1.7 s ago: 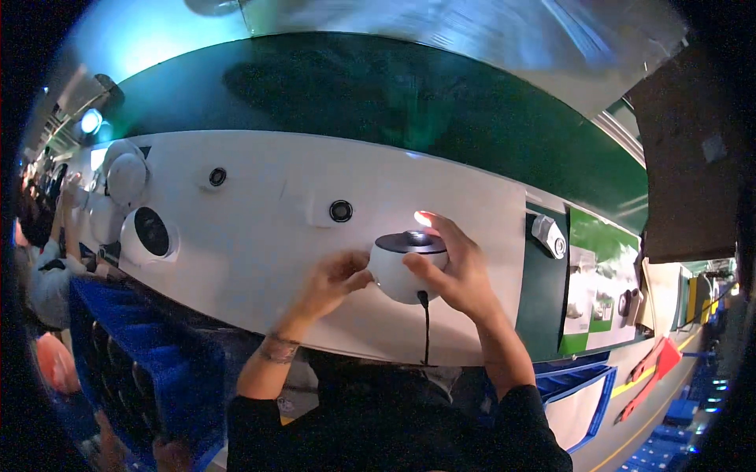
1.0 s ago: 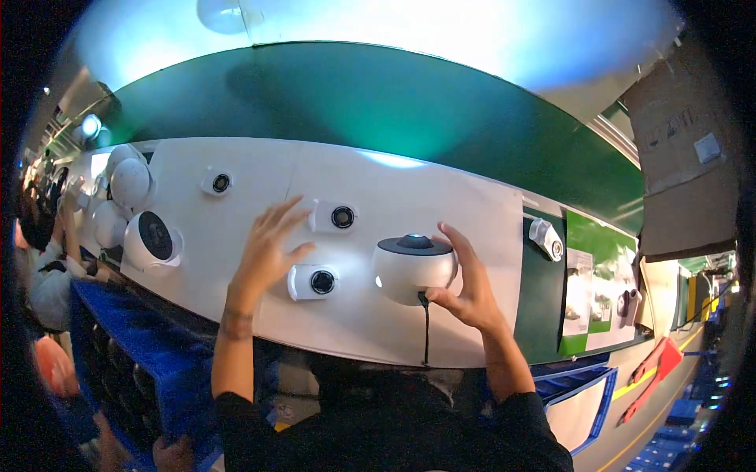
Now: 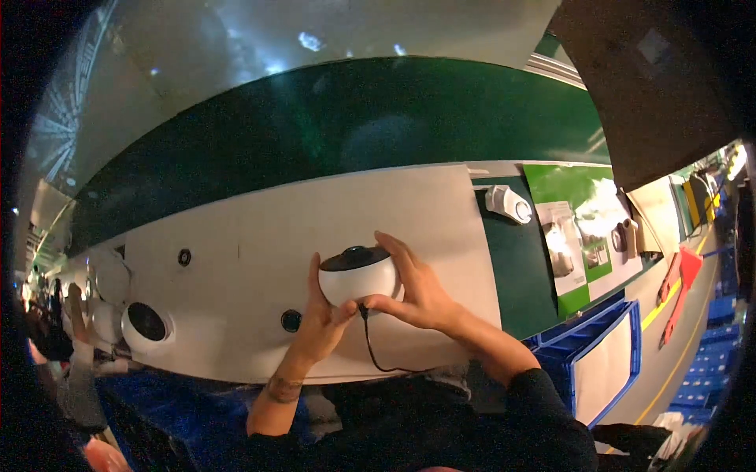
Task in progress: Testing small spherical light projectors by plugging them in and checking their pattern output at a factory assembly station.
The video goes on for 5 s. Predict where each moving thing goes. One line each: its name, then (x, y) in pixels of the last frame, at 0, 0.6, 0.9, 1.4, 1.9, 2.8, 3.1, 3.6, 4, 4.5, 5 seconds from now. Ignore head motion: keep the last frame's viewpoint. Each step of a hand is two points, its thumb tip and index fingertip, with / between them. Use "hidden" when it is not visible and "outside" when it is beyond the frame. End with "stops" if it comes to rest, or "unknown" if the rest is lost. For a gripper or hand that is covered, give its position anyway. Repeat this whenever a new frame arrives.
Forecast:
white spherical projector with black face: (358, 277) (358, 279) (360, 280) (367, 278) (371, 276) (367, 279) (373, 277) (377, 273) (373, 278) stops
left hand: (352, 303)/(316, 257) (346, 294)/(329, 263) (349, 303)/(343, 267) (354, 299)/(342, 258) (360, 304)/(349, 259) (364, 305)/(342, 262) (367, 301)/(342, 260) (376, 305)/(347, 261) (373, 308)/(347, 264) (361, 311)/(340, 263) (361, 311)/(341, 265)
right hand: (366, 306)/(384, 235) (375, 236)/(360, 229) (361, 244)/(347, 235) (370, 251)/(354, 249) (372, 246)/(356, 234) (365, 249)/(347, 236) (368, 243)/(355, 237) (382, 238)/(361, 230) (374, 248)/(357, 240) (364, 250)/(346, 237) (364, 250)/(347, 239)

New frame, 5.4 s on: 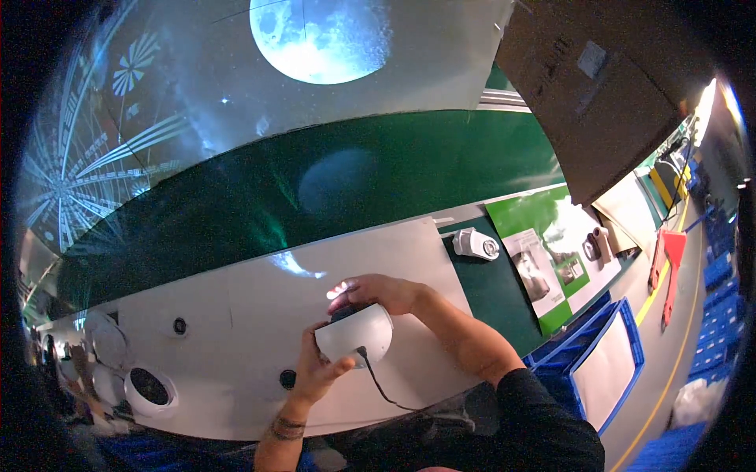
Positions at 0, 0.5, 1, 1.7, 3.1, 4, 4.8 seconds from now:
white spherical projector with black face: (354, 335) (355, 334) (354, 335) (344, 335) (340, 332) (337, 335) (338, 341)
left hand: (354, 362)/(327, 323) (352, 361)/(326, 322) (350, 362)/(325, 322) (333, 349)/(325, 313) (348, 355)/(307, 318) (351, 344)/(328, 300) (372, 363)/(329, 306)
right hand: (349, 310)/(330, 300) (348, 302)/(332, 297) (346, 286)/(331, 289) (376, 342)/(364, 306) (379, 334)/(353, 296) (389, 333)/(380, 283) (385, 335)/(378, 282)

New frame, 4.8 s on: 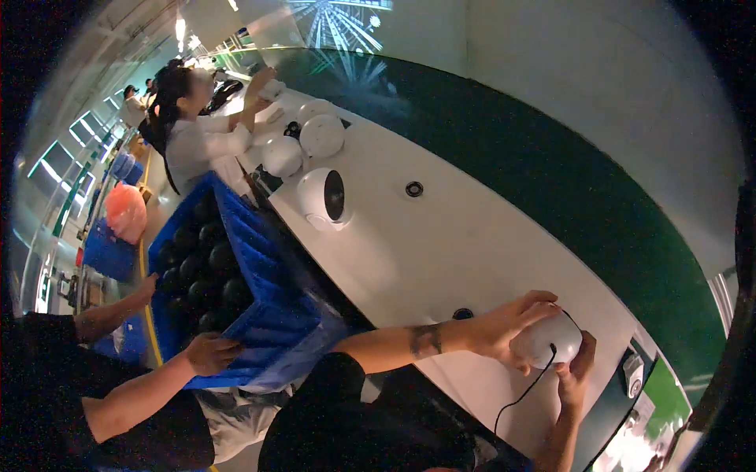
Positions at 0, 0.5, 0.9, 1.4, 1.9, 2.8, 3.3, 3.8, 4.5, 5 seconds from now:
white spherical projector with black face: (547, 339) (562, 335) (563, 343) (579, 195) (566, 192) stops
white spherical projector with black face: (324, 197) (324, 197) (324, 197) (324, 197) (327, 195) (529, 339) (529, 369) (543, 377) (552, 378) (540, 362)
black power cable: (519, 399) (505, 384) (494, 391) (484, 397) (482, 399) (554, 396) (552, 459) (524, 432) (538, 433) (519, 414)
left hand: (526, 373)/(558, 309) (521, 368)/(556, 305) (533, 375)/(557, 310) (564, 211)/(560, 150) (333, 184)/(318, 156) (525, 377)/(556, 321) (517, 399)/(545, 335) (532, 401)/(550, 342) (528, 402)/(543, 339) (521, 352)/(513, 352)
right hand: (556, 367)/(578, 327) (539, 358)/(550, 346) (518, 405)/(530, 407) (488, 378)/(491, 365) (491, 376)/(490, 362) (571, 344)/(559, 336) (554, 395)/(572, 392) (538, 405)/(547, 399) (541, 396)/(566, 379) (526, 388)/(582, 351)

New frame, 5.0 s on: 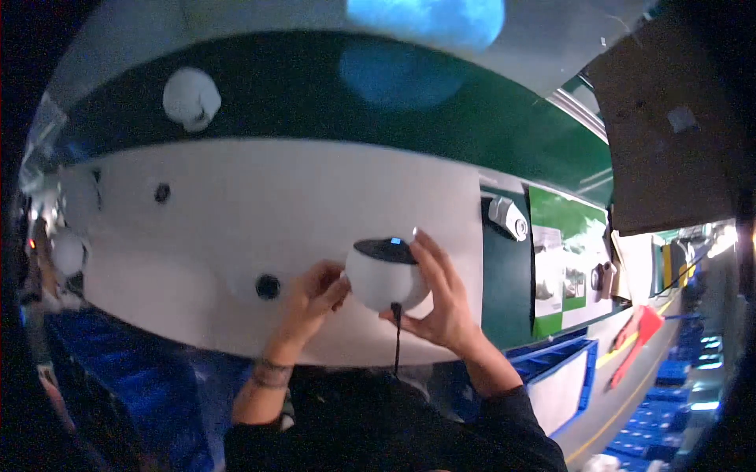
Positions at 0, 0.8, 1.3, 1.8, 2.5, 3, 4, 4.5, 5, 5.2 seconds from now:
white spherical projector with black face: (386, 273) (421, 265) (410, 254) (406, 248) (388, 258) (378, 255) (368, 254) stops
left hand: (352, 279)/(348, 282) (309, 298)/(308, 289) (310, 299)/(308, 282) (252, 303)/(244, 273) (386, 317)/(366, 215) (375, 283)/(356, 229) (329, 252)/(331, 215) (294, 210)/(287, 200) (299, 214)/(295, 203) (304, 216)/(297, 202)
right hand: (384, 312)/(415, 240) (421, 294)/(445, 225) (406, 301)/(415, 259) (398, 298)/(417, 251) (397, 299)/(411, 255) (382, 293)/(410, 220) (389, 293)/(406, 215) (425, 245)/(423, 225) (425, 238)/(422, 224) (424, 237)/(422, 222)

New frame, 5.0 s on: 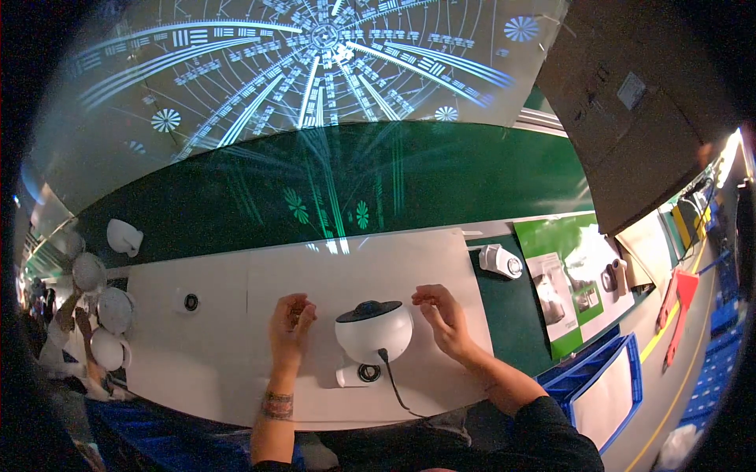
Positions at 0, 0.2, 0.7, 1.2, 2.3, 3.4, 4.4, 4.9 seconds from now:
left hand: (310, 307)/(305, 297) (315, 308)/(306, 296) (374, 373)/(344, 297) (375, 371)/(351, 305) (364, 374)/(348, 295) (363, 372)/(366, 297) (363, 371)/(359, 290) (367, 367)/(350, 288)
right hand: (423, 303)/(418, 292) (422, 304)/(417, 290) (397, 371)/(382, 295) (374, 365)/(364, 316) (372, 368)/(365, 324) (374, 368)/(367, 321) (374, 367)/(368, 324) (371, 345)/(376, 291)

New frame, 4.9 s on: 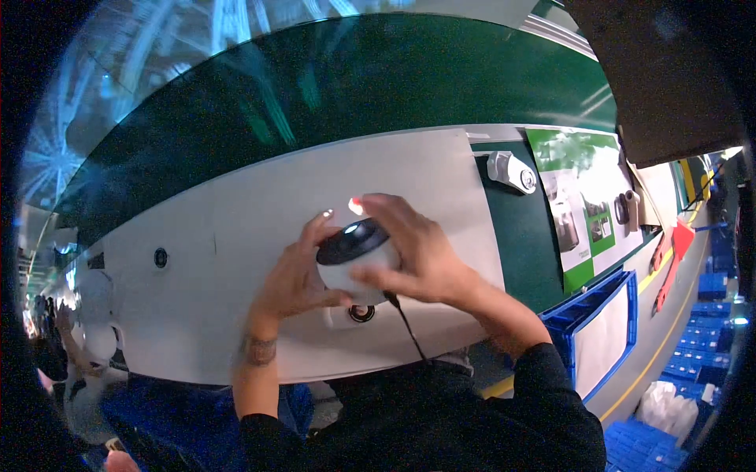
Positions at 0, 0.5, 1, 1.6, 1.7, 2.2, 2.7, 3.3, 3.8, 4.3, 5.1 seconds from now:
white spherical projector with black face: (358, 261) (362, 258) (357, 259) (357, 259) (359, 259) (360, 253) (349, 252) stops
white slide tray with round black disc: hidden hidden (286, 288) (261, 303) stops
white slide tray with round black disc: (356, 312) (356, 312) (356, 312) (356, 312) (340, 313) (301, 288) hidden hidden hidden hidden hidden
left hand: (358, 306)/(330, 209) (322, 270)/(317, 254) (262, 304)/(265, 293) (339, 334)/(350, 304) (335, 334)/(342, 305) (294, 306)/(291, 280) (344, 280)/(310, 227) (344, 289)/(315, 217) (335, 284)/(320, 225) (342, 293)/(314, 223) (343, 292)/(317, 223)
right hand: (358, 283)/(361, 211) (357, 259)/(374, 201) (348, 260)/(370, 202) (353, 261)/(373, 202) (354, 259)/(374, 204) (360, 254)/(376, 205) (346, 263)/(370, 187) (377, 233)/(368, 192) (353, 219)/(336, 198) (350, 227)/(332, 201) (353, 221)/(334, 197)

